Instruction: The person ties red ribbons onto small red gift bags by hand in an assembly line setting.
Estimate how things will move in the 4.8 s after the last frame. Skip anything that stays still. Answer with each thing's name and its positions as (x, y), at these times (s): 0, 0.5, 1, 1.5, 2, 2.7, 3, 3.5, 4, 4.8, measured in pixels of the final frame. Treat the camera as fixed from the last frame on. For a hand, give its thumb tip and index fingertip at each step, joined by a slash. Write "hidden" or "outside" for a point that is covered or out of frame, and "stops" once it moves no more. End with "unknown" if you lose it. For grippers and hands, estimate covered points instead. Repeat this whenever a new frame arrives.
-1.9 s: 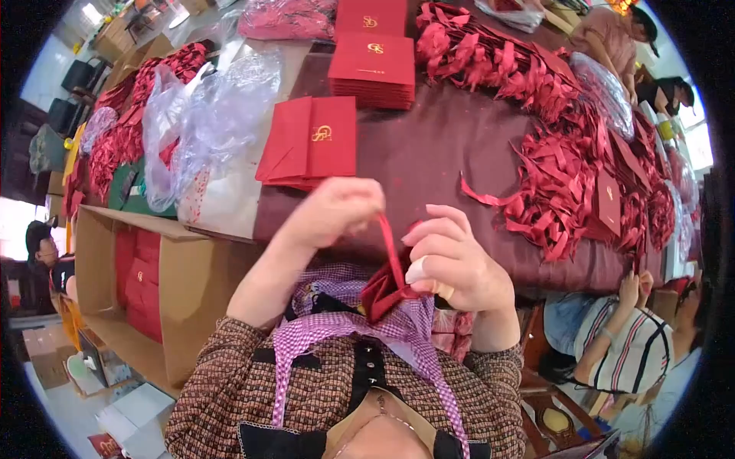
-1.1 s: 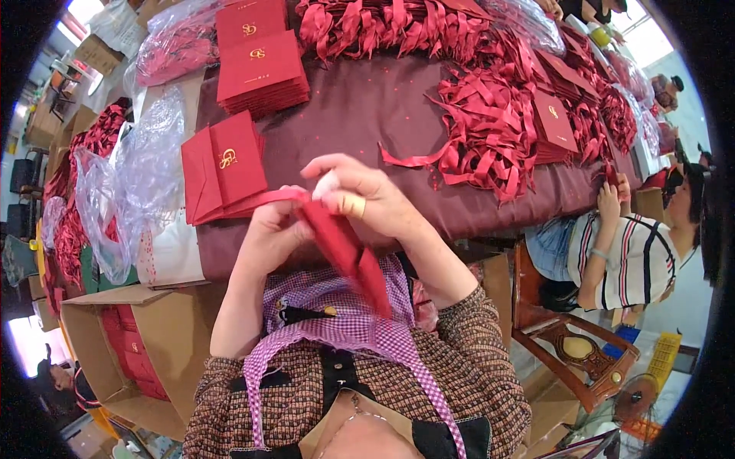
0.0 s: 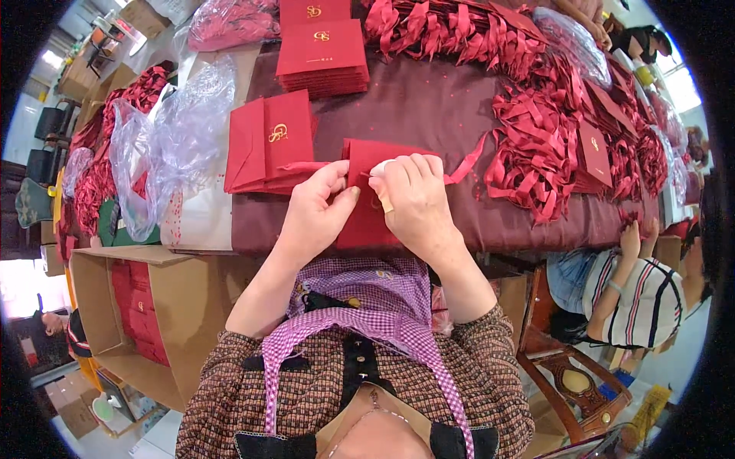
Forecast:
red gift bag with gold logo: (373, 195) (374, 214) (386, 218) (402, 235) (397, 226) (390, 219) (389, 219) (391, 222) (401, 227) (404, 224)
red satin ribbon: (301, 168) (326, 162) (350, 166) (346, 170) (343, 173) (351, 166) (352, 169) (362, 170) (369, 165) (399, 159)
red satin ribbon: (462, 168) (461, 169) (467, 172) (472, 176) (465, 179) (468, 182) (468, 179) (471, 173) (480, 171) (430, 208)
left hand: (351, 192)/(356, 164) (357, 193)/(362, 166) (357, 195)/(367, 180) (367, 185)/(371, 183) (364, 208)/(355, 197) (367, 195)/(368, 186) (368, 197)/(371, 184) (369, 195)/(378, 181) (377, 198)/(378, 194) (367, 215)/(361, 200)
right hand: (375, 181)/(383, 176) (383, 192)/(384, 185) (382, 198)/(388, 197) (388, 178)/(392, 176) (396, 163)/(400, 162) (393, 196)/(400, 189) (392, 194)/(400, 192) (397, 201)/(405, 195) (407, 189)/(400, 165) (421, 173)/(418, 167)

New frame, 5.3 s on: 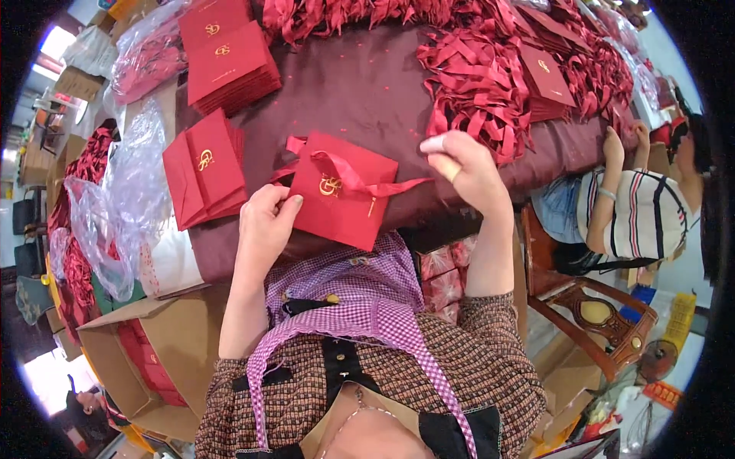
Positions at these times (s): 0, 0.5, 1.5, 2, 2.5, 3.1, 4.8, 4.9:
red gift bag with gold logo: (342, 192) (342, 178) (342, 169) (340, 166) (344, 153) (337, 161) (324, 167) (326, 155)
red satin ribbon: (294, 146) (292, 138) (293, 137) (292, 138) (292, 138) (279, 149) hidden hidden
red satin ribbon: (356, 180) (386, 150) (332, 149) (332, 146) (340, 140) (340, 139) (307, 127) (312, 114)
left hand: (296, 200)/(288, 197) (297, 190)/(299, 191) (305, 201)/(307, 186) (309, 204)/(312, 186) (315, 206)/(319, 189) (309, 208)/(311, 197) (266, 159)/(285, 146) (262, 155)/(282, 142)
right hand: (430, 160)/(427, 143) (452, 167)/(446, 149) (344, 213)/(342, 197) (334, 199)/(336, 191) (337, 203)/(339, 193) (331, 205)/(338, 196) (377, 202)/(342, 175) (382, 180)/(347, 159)

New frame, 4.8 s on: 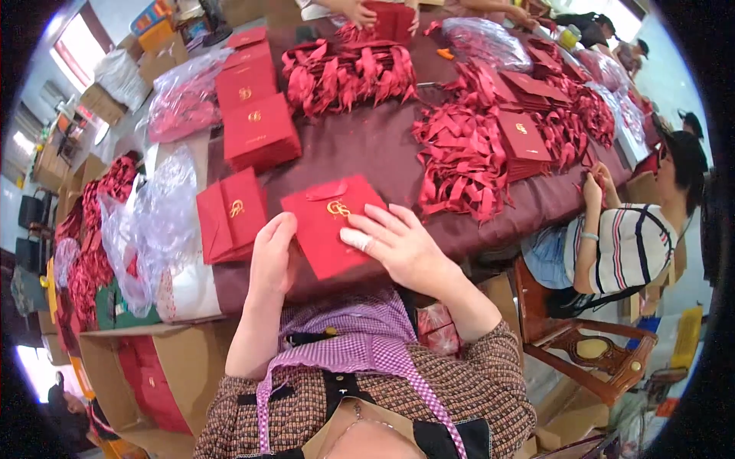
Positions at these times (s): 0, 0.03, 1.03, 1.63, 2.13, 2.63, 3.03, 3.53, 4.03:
red gift bag with gold logo: (338, 224) (339, 215) (378, 132) stops
red satin ribbon: (327, 193) (331, 184) (378, 112) stops
stack of flat red gift bags: (232, 216) (232, 216) (235, 213) (237, 216) (246, 217) stops
left hand: (291, 215)/(306, 206) (288, 211)/(304, 202) (220, 248)/(224, 240) (232, 231)/(204, 221) (242, 224)/(213, 212) (233, 226)/(205, 215) (219, 232)/(203, 227) (233, 229)/(217, 221) (227, 219)/(216, 217)
right hand: (377, 254)/(350, 232) (381, 236)/(355, 219) (400, 162)/(383, 138) (422, 202)/(419, 181) (420, 207)/(421, 187) (341, 229)/(338, 204) (283, 222)/(282, 198) (282, 229)/(280, 198) (279, 231)/(278, 198)

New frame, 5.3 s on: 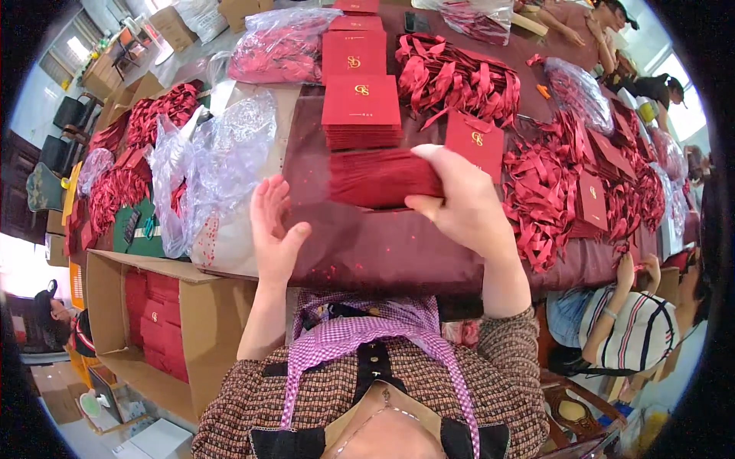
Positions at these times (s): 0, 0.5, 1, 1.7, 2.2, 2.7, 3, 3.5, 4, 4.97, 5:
stack of flat red gift bags: (385, 179) (366, 206) (337, 192) stops
red gift bag with gold logo: hidden hidden (320, 187) (322, 185) (382, 210) (383, 212) (393, 214) (397, 215) (404, 222) (407, 236) (407, 235)
red satin ribbon: hidden hidden hidden (494, 227) (438, 233) (435, 220) (435, 225) (446, 228) hidden hidden hidden
left hand: (305, 219)/(269, 177) (352, 219)/(328, 176) (292, 191)/(280, 180) (292, 182)/(285, 183) (356, 203)/(354, 193) (356, 203)/(355, 188) (360, 206)/(363, 193) (366, 208)/(371, 189) (376, 220)/(383, 197) (384, 219)/(395, 198) (386, 217)/(397, 198)
right hand: (415, 198)/(418, 152) (374, 199)/(363, 171) (434, 204)/(436, 191) (493, 254)/(497, 247) (471, 247)/(470, 239) (446, 221)/(445, 210) (437, 213)/(439, 208) (454, 196)/(460, 191) (407, 207)/(413, 205) (414, 208)/(420, 206) (415, 209)/(421, 208)

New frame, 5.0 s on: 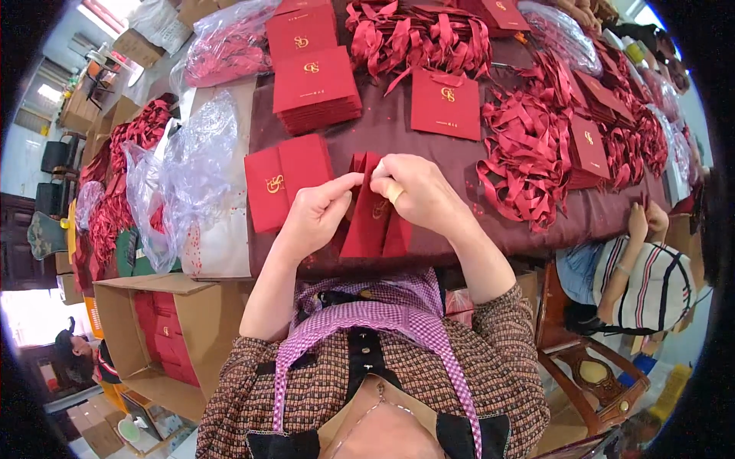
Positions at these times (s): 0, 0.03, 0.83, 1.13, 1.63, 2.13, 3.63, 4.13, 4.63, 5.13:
red gift bag with gold logo: (376, 212) (375, 211) (383, 234) (389, 210) (392, 201) (353, 160) (365, 168) (368, 167) (377, 158) (387, 162)
red satin ribbon: hidden hidden (396, 219) (359, 155) (375, 156) (369, 138) (368, 161) (362, 144) (375, 144) (387, 150)
left hand: (349, 198)/(357, 174) (351, 196)/(358, 174) (354, 194)/(358, 195) (296, 150)/(294, 145) (353, 196)/(349, 181) (321, 167)/(317, 165) (327, 173)/(327, 165) (332, 191)/(336, 173) (344, 195)/(349, 177) (352, 196)/(361, 187)
right hand: (377, 181)/(383, 179) (377, 183)/(385, 180) (389, 197)/(387, 189) (409, 170)/(408, 163) (399, 154)/(394, 148) (417, 186)/(405, 174) (392, 202)/(392, 193) (360, 190)/(363, 184) (358, 191)/(357, 190) (369, 202)/(378, 193)

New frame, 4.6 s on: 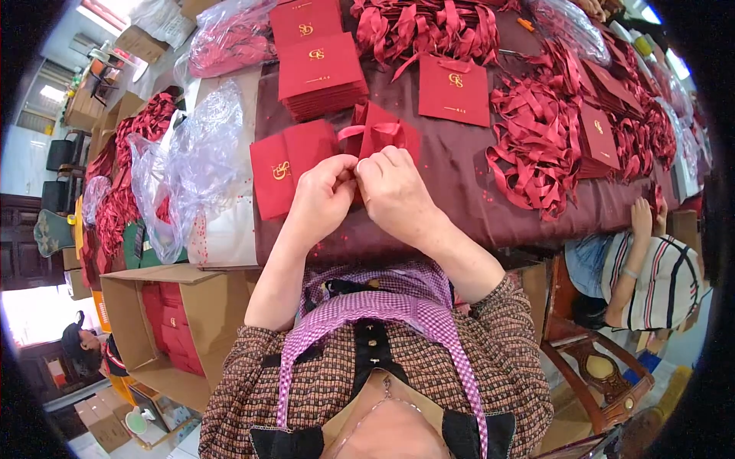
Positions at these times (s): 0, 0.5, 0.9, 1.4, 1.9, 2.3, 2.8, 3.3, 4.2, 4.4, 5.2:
red gift bag with gold logo: (385, 143) (394, 147) (395, 207) (391, 223) (377, 231) (406, 223) (384, 183) (350, 170) (373, 182) (377, 184) (378, 198)
red satin ribbon: (382, 130) (394, 135) (379, 153) (371, 195) (351, 178) (366, 158) (322, 136) (288, 138) (312, 143) (315, 146) (347, 157)
red satin ribbon: hidden hidden hidden hidden hidden hidden (485, 167) (430, 209) (454, 197) (456, 176) (446, 169)
left hand: (351, 181)/(356, 163) (360, 182)/(368, 172) (367, 190)/(371, 186) (356, 181)/(350, 181) (336, 170)/(363, 166) (368, 199)/(368, 187) (341, 164)/(340, 155) (311, 156)/(309, 152) (331, 165)/(329, 155) (336, 167)/(334, 155) (356, 185)/(353, 181)
right hand: (365, 177)/(365, 175) (377, 187)/(386, 178) (393, 177)/(385, 165) (403, 202)/(403, 197) (396, 201)/(395, 195) (412, 178)/(402, 167) (485, 168)/(486, 163) (457, 202)/(446, 193) (477, 158)/(475, 160) (461, 153)/(456, 139) (381, 172)/(383, 166)

